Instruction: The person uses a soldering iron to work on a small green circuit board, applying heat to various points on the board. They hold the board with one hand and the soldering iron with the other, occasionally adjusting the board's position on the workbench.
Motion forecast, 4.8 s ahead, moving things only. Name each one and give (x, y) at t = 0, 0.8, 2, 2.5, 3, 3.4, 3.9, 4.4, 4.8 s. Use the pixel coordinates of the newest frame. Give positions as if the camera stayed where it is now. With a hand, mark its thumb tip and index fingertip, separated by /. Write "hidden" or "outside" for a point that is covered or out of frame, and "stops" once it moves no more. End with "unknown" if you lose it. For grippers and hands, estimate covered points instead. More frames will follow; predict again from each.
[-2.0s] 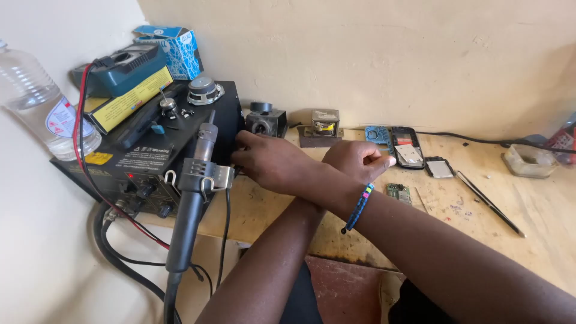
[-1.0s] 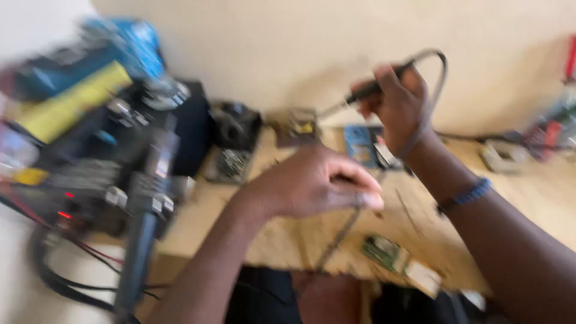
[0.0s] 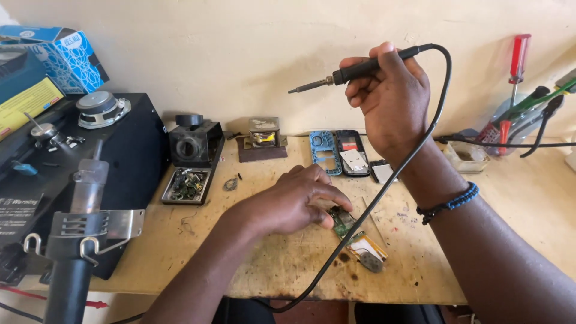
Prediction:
black soldering iron: (357, 70) (313, 107) (304, 117) (431, 97) (419, 125) (412, 126) (414, 126) (418, 124) (423, 120)
green circuit board with attached screen: (353, 234) (349, 226) (349, 226) (349, 226) (354, 222) (351, 222) (348, 218) (345, 223) (350, 213)
left hand: (331, 225)/(350, 210) (247, 139)/(248, 148) (253, 146)/(251, 148) (318, 206)/(318, 206) (349, 212)/(338, 203) (356, 226)/(335, 206) (356, 221)/(329, 201) (340, 232)/(341, 201) (347, 196)/(348, 181)
right hand: (387, 46)/(373, 59) (299, 109)/(305, 106) (289, 121)/(297, 118) (424, 94)/(431, 86) (405, 132)/(414, 122) (395, 134)/(405, 125) (399, 130)/(409, 122) (400, 128)/(410, 120) (412, 121)/(420, 113)

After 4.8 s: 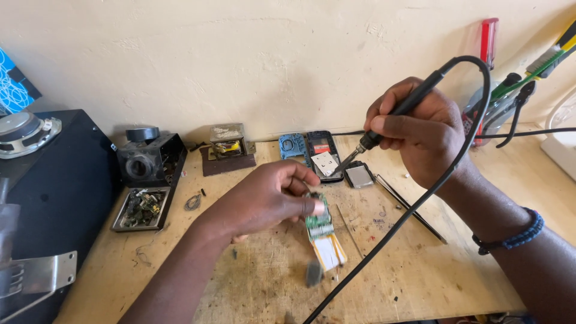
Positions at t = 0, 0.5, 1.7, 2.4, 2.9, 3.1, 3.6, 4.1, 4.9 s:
black soldering iron: (389, 121) (399, 98) (391, 144) (384, 144) (381, 146) stops
green circuit board with attached screen: (320, 227) (323, 202) (319, 204) stops
left hand: (315, 209)/(317, 191) (326, 197)/(323, 180) (323, 193)/(318, 194) (324, 194)/(314, 198) stops
right hand: (377, 123)/(385, 114) (394, 92)/(400, 78) (375, 156)/(381, 149) (366, 158)/(373, 151) (364, 158)/(371, 151) (364, 158)/(369, 151) (365, 161)/(370, 153) (367, 163)/(368, 159) (364, 162)/(367, 156)

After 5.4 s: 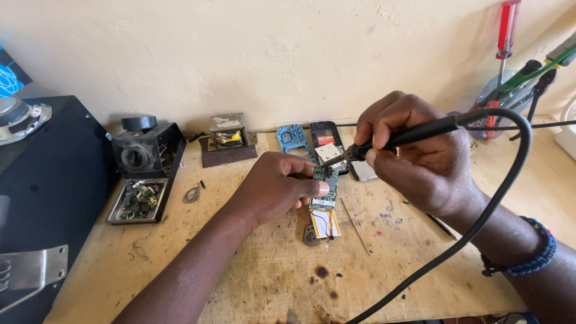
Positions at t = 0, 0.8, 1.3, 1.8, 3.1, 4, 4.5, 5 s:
black soldering iron: (396, 140) (394, 140) (396, 139) (391, 142) (396, 140) (411, 127) (443, 92) (406, 104)
green circuit board with attached screen: (323, 200) (323, 199) (323, 200) (322, 200) (323, 200) (323, 206) (327, 215) (311, 226)
left hand: (328, 187)/(315, 194) (327, 187)/(312, 193) (326, 188)/(315, 189) (325, 186)/(319, 192) (326, 187)/(313, 191) (328, 190)/(320, 196) (346, 207)/(340, 184) (188, 167)/(193, 181)
right hand: (374, 154)/(379, 146) (372, 151)/(377, 147) (374, 154)/(378, 147) (374, 157)/(375, 150) (374, 154)/(379, 149) (390, 140)/(401, 131) (422, 105)/(438, 91) (399, 105)/(409, 94)

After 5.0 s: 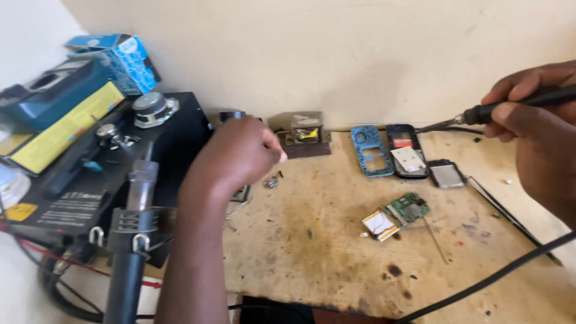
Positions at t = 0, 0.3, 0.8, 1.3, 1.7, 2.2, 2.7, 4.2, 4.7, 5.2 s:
black soldering iron: (508, 106) (492, 116) (457, 117) (401, 111) (475, 102) (493, 126) (511, 125) (495, 149) (506, 142) (508, 136)
green circuit board with attached screen: (398, 214) (398, 214) (398, 214) (398, 214) (398, 214) (398, 214) (396, 214) (365, 204) (368, 195) (341, 155)
thin piece of solder wire: (231, 221) hidden hidden hidden hidden (395, 180) hidden hidden hidden hidden
left hand: (280, 154)/(281, 167) (245, 175)/(249, 187) (225, 219)/(226, 207) (260, 188)/(264, 184) (323, 169)/(328, 174) (384, 184)/(382, 187) (423, 199)/(401, 196) (362, 179)/(377, 191) (380, 210)/(377, 199) (350, 147)/(350, 160)
right hand: (500, 107)/(515, 95) (479, 123)/(493, 106) (440, 121)/(455, 108) (388, 110)/(401, 103) (470, 106)/(474, 98) (481, 140)/(483, 128) (495, 137)/(499, 125) (475, 156)/(484, 147) (487, 149)/(493, 138) (487, 142)/(499, 133)

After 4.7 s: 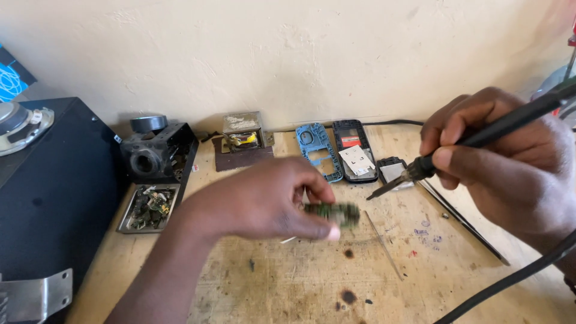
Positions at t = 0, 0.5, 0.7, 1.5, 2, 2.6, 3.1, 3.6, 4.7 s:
black soldering iron: (462, 148) (463, 141) (464, 141) (465, 144) (453, 175) (449, 183) (452, 177) (447, 173) (439, 177)
green circuit board with attached screen: (320, 216) (284, 172) (268, 166) (321, 250) (320, 246) (320, 246) (334, 249) (317, 230) (315, 234)
thin piece of solder wire: hidden hidden hidden hidden (320, 194) (331, 208) (333, 228) (317, 200) hidden
left hand: (333, 235)/(331, 216) (292, 164)/(296, 176) (275, 157)/(285, 162) (341, 240)/(338, 234) (331, 204)/(342, 212) (350, 213)/(358, 216) (348, 264)/(360, 236) (329, 210)/(345, 214) (346, 228)/(337, 231)
right hand: (443, 156)/(449, 145) (442, 148)/(454, 138) (444, 148)/(456, 139) (448, 152)/(456, 140) (429, 189)/(437, 179) (422, 197)/(431, 184) (429, 190)/(437, 179) (426, 186)/(435, 173) (413, 186)/(423, 179)

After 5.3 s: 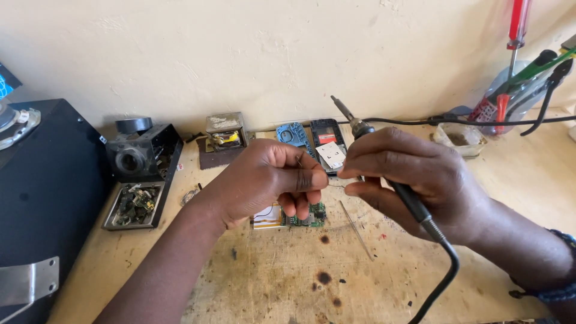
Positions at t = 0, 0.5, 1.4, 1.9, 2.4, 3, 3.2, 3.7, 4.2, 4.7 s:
black soldering iron: (383, 162) (378, 167) (376, 181) (379, 168) (378, 170) (396, 145) (414, 129) (410, 134) (398, 162) (393, 164)
thin piece of solder wire: (333, 184) (334, 180) (338, 197) (329, 181) (334, 180) (330, 190) (318, 204) (316, 217) (322, 216) (321, 214)
left hand: (327, 179)/(325, 189) (329, 171)/(321, 189) (340, 190)/(323, 203) (323, 178)/(304, 189) (323, 173)/(318, 180) (325, 188)/(325, 187) (314, 204)/(318, 188) (315, 216)/(312, 215) (320, 212)/(309, 223) (319, 213)/(309, 222)
right hand: (347, 192)/(340, 171) (345, 191)/(344, 178) (344, 201)/(348, 194) (340, 192)/(347, 179) (344, 189)/(350, 182) (392, 171)/(346, 144) (431, 96)/(397, 129) (390, 145)/(388, 139) (370, 175)/(373, 168) (365, 178)/(369, 171)

